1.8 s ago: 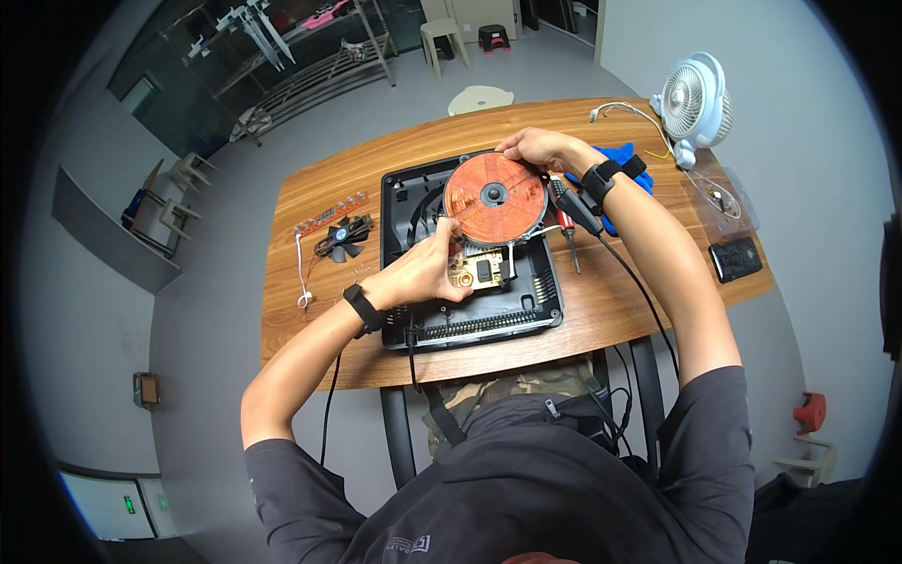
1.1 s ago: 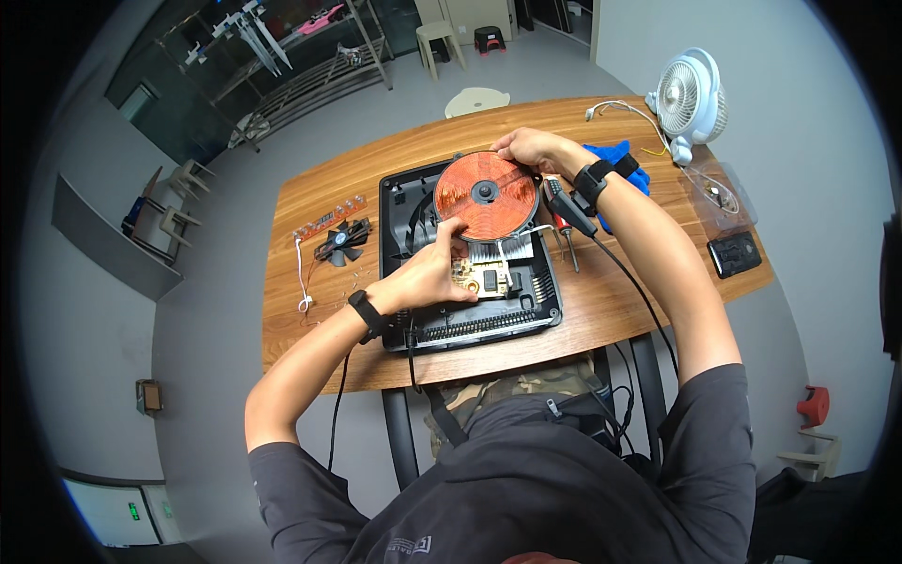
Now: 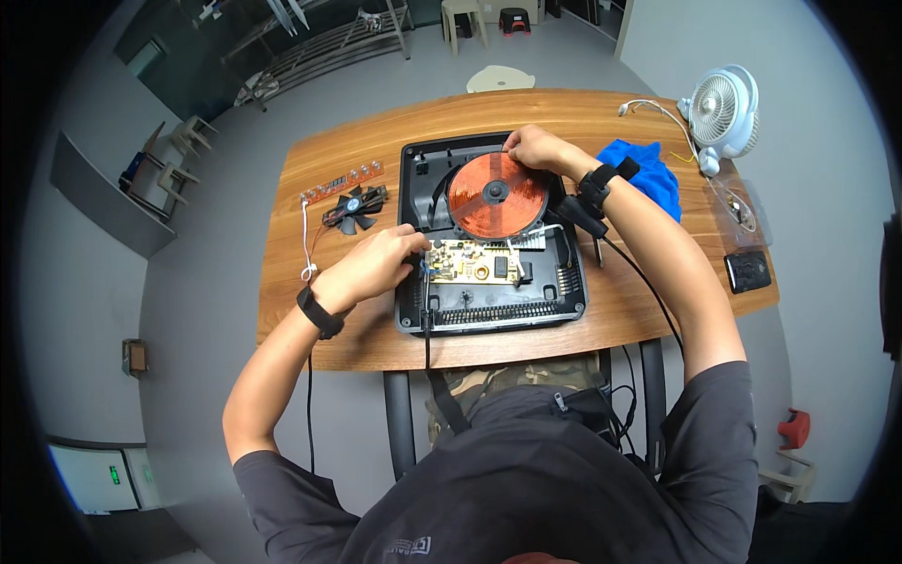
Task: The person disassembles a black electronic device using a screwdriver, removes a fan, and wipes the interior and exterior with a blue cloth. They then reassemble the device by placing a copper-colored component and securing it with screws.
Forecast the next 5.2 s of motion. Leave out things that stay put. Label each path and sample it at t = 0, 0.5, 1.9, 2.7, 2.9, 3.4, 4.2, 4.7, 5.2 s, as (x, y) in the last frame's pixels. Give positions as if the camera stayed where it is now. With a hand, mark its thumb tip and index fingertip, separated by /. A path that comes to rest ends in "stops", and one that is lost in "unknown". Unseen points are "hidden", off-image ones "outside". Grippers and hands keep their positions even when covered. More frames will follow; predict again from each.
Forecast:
yellow circuit board: (472, 264) (475, 263) (482, 264) stops
red and white screwdriver: (592, 233) (592, 233) (610, 172) (539, 159) (498, 164) (435, 170) stops
left hand: (408, 265)/(424, 249) (419, 271)/(425, 263) (428, 274)/(439, 265) (450, 279)/(451, 273) (438, 272)/(447, 260) (366, 237)/(362, 234) (364, 217)/(360, 215) (436, 234)/(437, 223) (440, 234)/(443, 215)
right hand: (508, 155)/(504, 155) (504, 164)/(504, 153) (600, 163)/(611, 150) (538, 138)/(557, 121) (502, 141)/(526, 129) (445, 149)/(471, 139) (432, 151)/(456, 137) (426, 151)/(450, 134) (425, 154)/(449, 135)

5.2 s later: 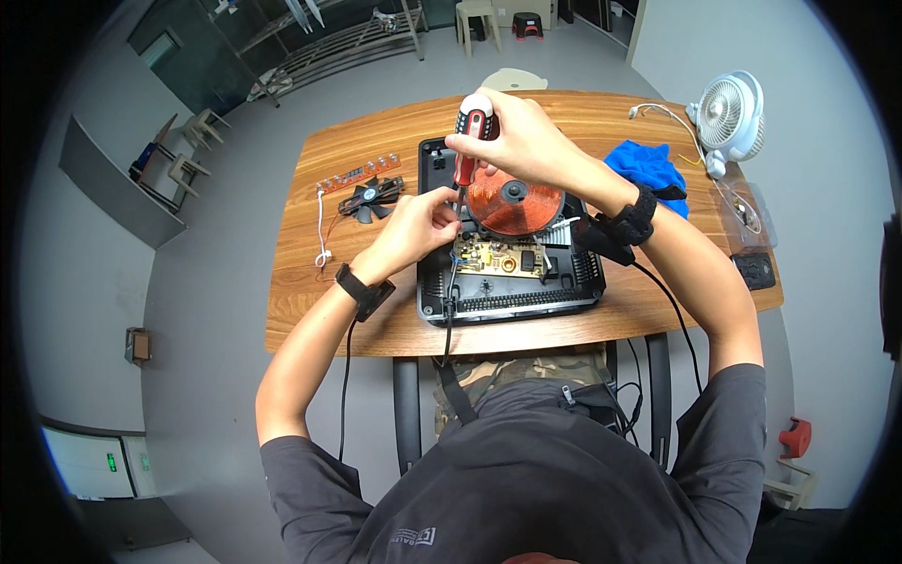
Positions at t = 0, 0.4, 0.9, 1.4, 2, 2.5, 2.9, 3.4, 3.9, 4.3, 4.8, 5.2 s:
red and white screwdriver: (469, 147) (472, 147) (480, 151) (494, 154) (479, 168) (453, 190) (459, 180) (486, 188) stops
small metal screw: (459, 221) (460, 223) (469, 225) (477, 228) (468, 240) (471, 247) (474, 253) (477, 261) (480, 256) stops
left hand: (456, 224)/(460, 206) (458, 225)/(462, 204) (457, 231)/(462, 209) (445, 276)/(464, 232) (447, 277)/(461, 223) (444, 275)/(455, 229) (446, 274)/(458, 226) (446, 276)/(464, 237) (444, 324)/(414, 335) (449, 329)/(432, 337) (454, 343)/(433, 354) (449, 326)/(422, 336)
right hand: (448, 142)/(470, 127) (451, 143)/(473, 128) (460, 147)/(479, 133) (474, 146)/(493, 134) (458, 174)/(474, 150) (432, 203)/(446, 173) (438, 192)/(452, 162) (466, 193)/(488, 173) (467, 187)/(488, 169) stops

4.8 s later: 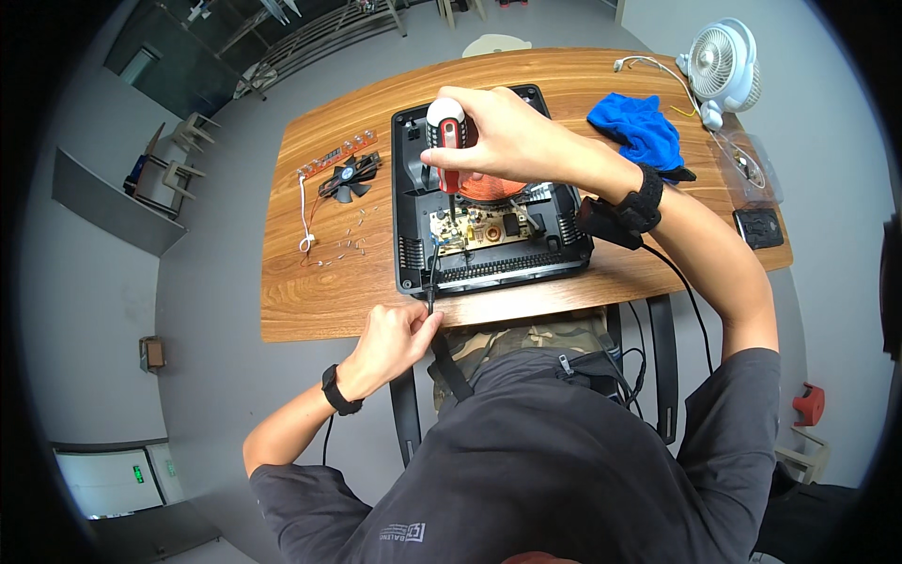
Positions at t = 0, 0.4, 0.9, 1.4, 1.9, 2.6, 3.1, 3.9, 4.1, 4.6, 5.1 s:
red and white screwdriver: (448, 147) (450, 146) (451, 139) (454, 141) (467, 137) (469, 133) (457, 134) (457, 133) (457, 134) (453, 132) (457, 127)
small metal screw: (452, 221) (453, 220) (453, 212) (455, 215) (466, 211) (465, 208) (452, 208) (452, 209) (452, 210) (452, 206) (460, 201)
left hand: (439, 317)/(419, 330) (431, 299)/(405, 312) (424, 247)/(425, 225) (440, 261)/(421, 259) (431, 244)/(423, 264) (425, 235)/(419, 244) (430, 252)/(436, 210) (433, 251)/(443, 189) (431, 251)/(440, 186) (429, 253)/(439, 186) (424, 246)/(438, 191)
right hand: (423, 160)/(442, 129) (427, 159)/(447, 129) (428, 153)/(451, 124) (431, 155)/(448, 123) (447, 149)/(459, 121) (445, 144)/(461, 115) (436, 145)/(456, 117) (435, 143)/(454, 117) (436, 146)/(453, 119) (433, 140)/(445, 114) (441, 128)/(447, 106)

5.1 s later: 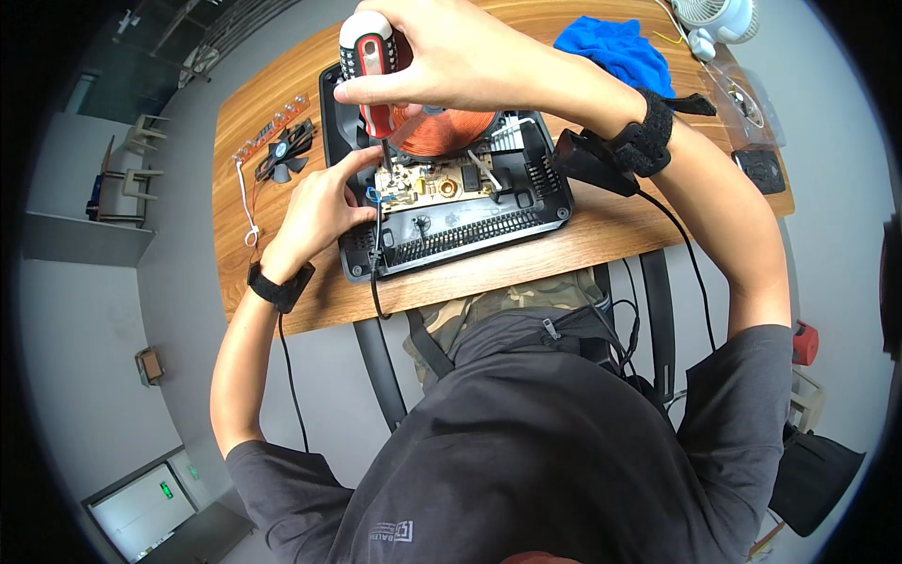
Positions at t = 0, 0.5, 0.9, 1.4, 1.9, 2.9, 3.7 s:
red and white screwdriver: (372, 78) (349, 109) (345, 108) (353, 93) (312, 134) (339, 149) (344, 161)
left hand: (373, 216)/(380, 150) (373, 220)/(373, 161) (373, 223)/(372, 158) (379, 219)/(377, 141) (383, 226)/(380, 169) (387, 208)/(377, 169) (389, 213)/(383, 180)
right hand: (346, 86)/(358, 53) (320, 137)/(342, 92) (318, 136)/(337, 89) (327, 115)/(347, 73) (296, 159)/(306, 121) (330, 178)/(333, 134) (344, 200)/(342, 150)

